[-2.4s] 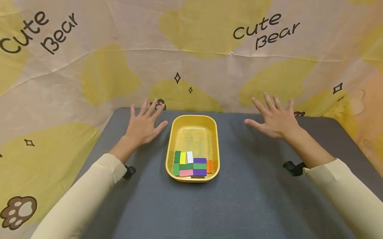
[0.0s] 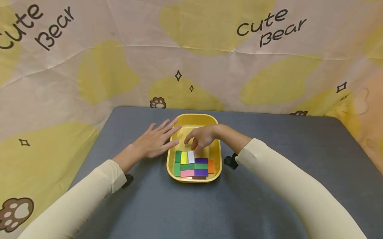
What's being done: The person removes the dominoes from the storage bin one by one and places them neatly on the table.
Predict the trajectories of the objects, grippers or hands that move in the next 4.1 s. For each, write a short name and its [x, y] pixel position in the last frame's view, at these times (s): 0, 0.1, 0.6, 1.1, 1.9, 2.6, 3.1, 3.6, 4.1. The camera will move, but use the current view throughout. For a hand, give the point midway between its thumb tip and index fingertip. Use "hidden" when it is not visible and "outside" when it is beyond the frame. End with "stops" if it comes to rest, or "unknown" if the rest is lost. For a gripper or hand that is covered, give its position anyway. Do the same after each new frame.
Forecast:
white domino: [191, 157] [191, 157] [191, 157] [192, 160] [193, 159] [205, 128] [220, 108] [232, 110] [236, 122]
right hand: [187, 150] [187, 151] [185, 152] [186, 155] [191, 155] [204, 123] [221, 104] [234, 107] [239, 119]

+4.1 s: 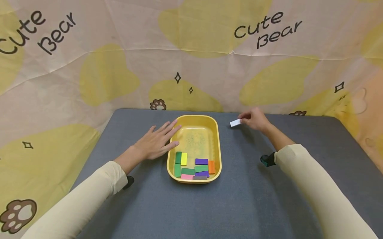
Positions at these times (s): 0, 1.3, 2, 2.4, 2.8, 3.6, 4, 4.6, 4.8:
right hand: [238, 120] [240, 124] [214, 117] [195, 130] [184, 143] [181, 155] [181, 156] [177, 156] [175, 154]

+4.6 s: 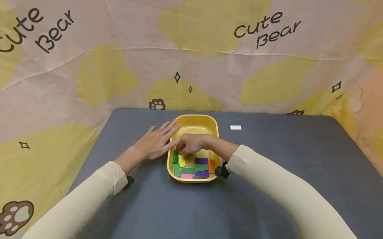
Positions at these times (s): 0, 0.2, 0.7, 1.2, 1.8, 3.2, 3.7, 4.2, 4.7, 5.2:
green domino: [175, 157] [176, 157] [175, 159] [174, 162] [174, 165] [194, 140] [214, 121] [236, 114] [250, 121] [250, 126]
right hand: [177, 156] [175, 154] [174, 156] [173, 158] [173, 160] [190, 135] [213, 116] [237, 111] [251, 119] [252, 123]

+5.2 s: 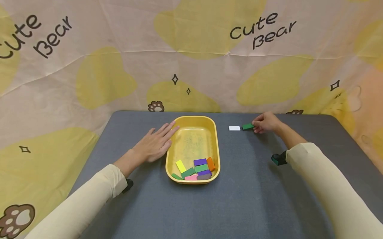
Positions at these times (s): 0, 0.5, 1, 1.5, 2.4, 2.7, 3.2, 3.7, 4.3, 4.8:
right hand: [251, 124] [252, 125] [252, 125] [252, 120] [209, 121] [198, 133] [197, 151] [199, 159] [201, 161] [202, 163]

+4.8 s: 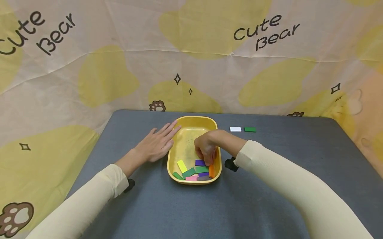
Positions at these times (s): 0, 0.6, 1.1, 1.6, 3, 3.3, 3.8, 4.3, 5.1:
purple domino: [201, 163] [200, 164] [200, 166] [201, 167] [214, 131] [223, 124] [234, 127] [237, 133] [238, 135]
right hand: [203, 164] [200, 162] [199, 166] [199, 166] [211, 130] [222, 122] [233, 124] [236, 130] [238, 133]

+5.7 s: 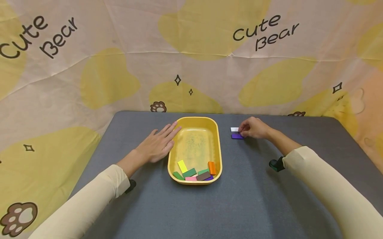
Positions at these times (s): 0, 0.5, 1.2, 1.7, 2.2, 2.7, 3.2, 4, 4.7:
right hand: [239, 134] [235, 126] [206, 127] [200, 148] [203, 158] [205, 161] [205, 163] [209, 165] [208, 164]

